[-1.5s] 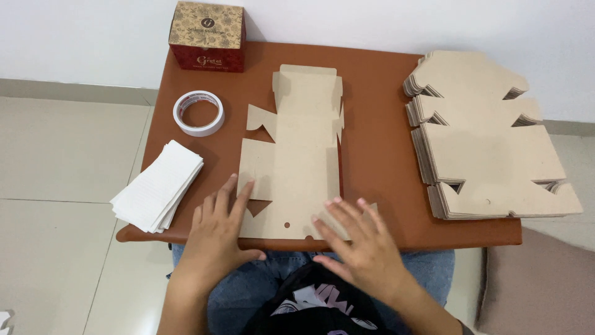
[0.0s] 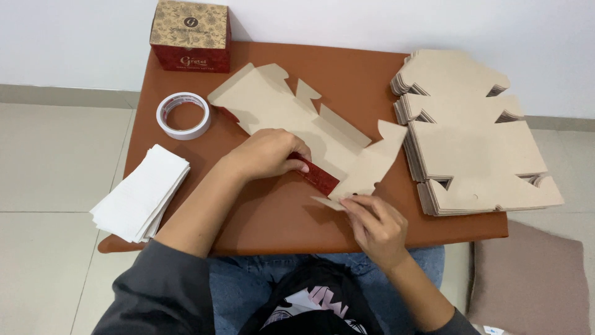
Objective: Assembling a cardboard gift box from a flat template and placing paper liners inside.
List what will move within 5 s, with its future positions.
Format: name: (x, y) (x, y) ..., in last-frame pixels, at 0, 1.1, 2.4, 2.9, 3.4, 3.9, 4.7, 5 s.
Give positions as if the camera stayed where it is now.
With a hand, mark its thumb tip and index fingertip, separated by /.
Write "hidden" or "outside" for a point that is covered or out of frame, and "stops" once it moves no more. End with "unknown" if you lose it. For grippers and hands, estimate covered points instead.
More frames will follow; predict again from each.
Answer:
red and tan cardboard box template: (302, 135) (293, 130) (287, 128) (279, 119) (286, 127) (297, 124) (287, 126) (285, 129)
left hand: (304, 168)/(307, 165) (308, 159)/(303, 174) (267, 163)/(279, 169) (305, 164)/(293, 161) (300, 164)/(303, 158) (305, 162)/(313, 152) (280, 183)/(276, 182) (267, 178)/(261, 184)
right hand: (347, 204)/(343, 202) (321, 178)/(323, 170) (349, 169)/(344, 169) (321, 175)/(314, 172) (322, 173)/(315, 181) (324, 172)/(316, 178) (299, 161)/(299, 158) (302, 165)/(302, 163)

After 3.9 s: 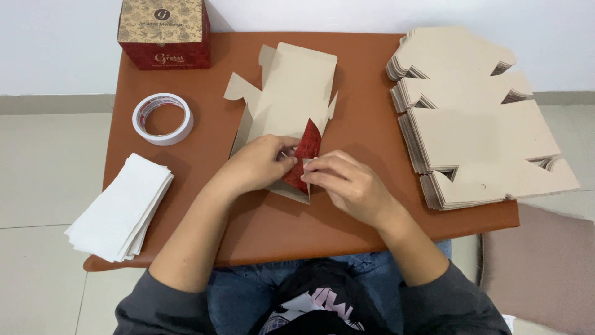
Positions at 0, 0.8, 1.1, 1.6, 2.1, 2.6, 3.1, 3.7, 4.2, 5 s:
red and tan cardboard box template: (284, 121) (273, 124) (271, 128) (273, 125) (275, 124) (284, 120) (292, 127) (300, 134) (291, 142) (294, 124)
left hand: (295, 163)/(304, 150) (269, 187)/(265, 186) (255, 182)/(249, 190) (270, 179)/(261, 190) (276, 183)/(261, 177) (265, 210)/(256, 167) (228, 89)/(218, 82) (237, 108)/(236, 105) (230, 124)/(218, 136) (259, 161)/(259, 151)
right hand: (315, 174)/(307, 180) (290, 161)/(290, 158) (293, 165)/(293, 162) (292, 168)/(292, 164) (289, 167)/(295, 168) (324, 150)/(318, 151) (341, 92)/(343, 99) (342, 99)/(348, 91) (287, 216)/(282, 200) (314, 188)/(313, 183)

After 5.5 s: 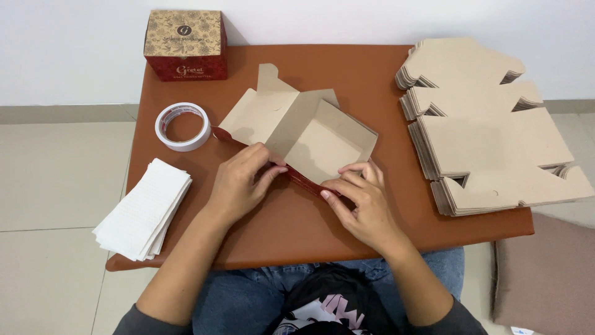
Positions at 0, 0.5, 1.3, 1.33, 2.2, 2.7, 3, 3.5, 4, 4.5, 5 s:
red and tan cardboard box template: (300, 132) (302, 135) (304, 141) (302, 141) (308, 133) (310, 133) (311, 131) (310, 136) (325, 142) (324, 151) (326, 146)
left hand: (285, 169)/(278, 167) (291, 164)/(286, 172) (247, 149)/(266, 151) (242, 146)/(262, 144) (289, 179)/(289, 176) (292, 179)/(290, 177) (297, 179)/(296, 179) (297, 215)/(296, 171) (361, 210)/(351, 173) (257, 90)/(267, 116) (279, 79)/(284, 93)
right hand: (324, 192)/(321, 189) (322, 189)/(321, 189) (354, 184)/(346, 177) (347, 191)/(340, 178) (322, 174)/(325, 176) (331, 163)/(336, 161) (321, 168)/(318, 166) (368, 166)/(366, 160) (392, 122)/(375, 120) (372, 73)/(353, 99) (362, 66)/(351, 85)

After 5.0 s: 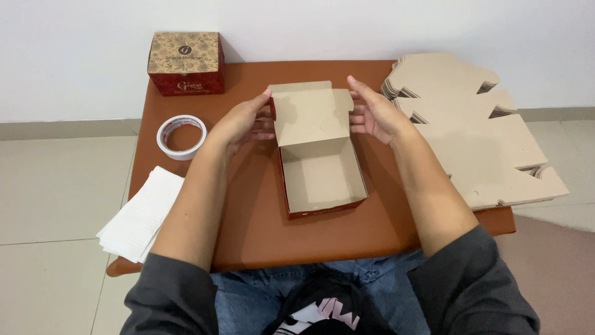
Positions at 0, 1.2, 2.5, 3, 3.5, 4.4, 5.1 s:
red and tan cardboard box template: (318, 152) (315, 154) (315, 154) (315, 154) (315, 154) (316, 145) (319, 165)
white paper liner: (141, 213) (143, 212) (206, 200) (314, 175) (310, 176) (311, 165) (311, 165)
left hand: (272, 90)/(277, 103) (145, 233)/(124, 212) (181, 198)/(148, 166) (279, 172)/(290, 155) (275, 174)/(284, 164) (284, 90)/(287, 82) (281, 182)/(270, 126)
right hand: (346, 77)/(339, 95) (180, 190)/(180, 173) (268, 184)/(281, 183) (344, 176)/(341, 178) (331, 187)/(336, 176) (361, 92)/(356, 98) (364, 185)/(377, 139)

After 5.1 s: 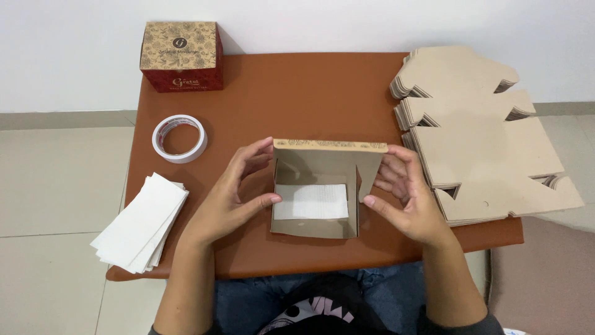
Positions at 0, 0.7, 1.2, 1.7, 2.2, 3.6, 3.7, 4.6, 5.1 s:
red and tan cardboard box template: (321, 181) (323, 196) (320, 199) (317, 199) (315, 198) (286, 103) (279, 93) (253, 52) (252, 51)
left hand: (280, 201)/(269, 141) (279, 211)/(289, 174) (286, 260)/(290, 204) (284, 234)/(293, 219) (285, 236)/(293, 226) (261, 130)/(246, 94) (254, 120)/(241, 85) (226, 71)/(226, 59) (225, 73)/(222, 51)
right hand: (368, 201)/(384, 153) (360, 227)/(359, 185) (351, 256)/(354, 197) (346, 235)/(343, 218) (346, 235)/(339, 224) (313, 133)/(306, 108) (307, 121)/(299, 96) (279, 80)/(273, 56) (276, 79)/(273, 50)

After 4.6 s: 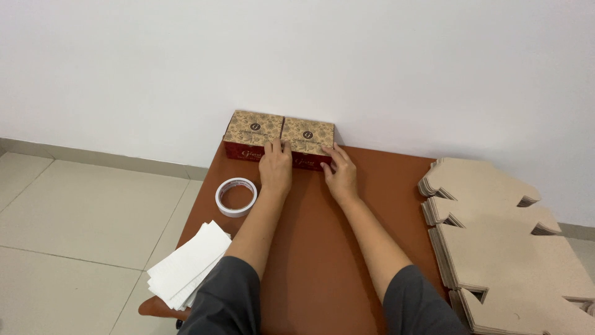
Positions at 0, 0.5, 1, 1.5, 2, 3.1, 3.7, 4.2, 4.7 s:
red and tan cardboard box template: (502, 244) (502, 244) (502, 244) (502, 244) (501, 244) (475, 246) (362, 257) (341, 258) (341, 246)
left hand: (284, 152)/(286, 144) (282, 154)/(285, 138) (311, 280)/(310, 246) (310, 282)/(310, 248) (310, 282)/(309, 246) (311, 282)/(310, 248) (291, 319)/(309, 309) outside (300, 291)/(292, 288)
right hand: (323, 165)/(322, 147) (321, 164)/(323, 143) (352, 303)/(360, 265) (375, 309)/(383, 279) (463, 317)/(477, 296) (466, 304)/(453, 283) (313, 322)/(309, 302) outside/(352, 325) (368, 306)/(364, 280)

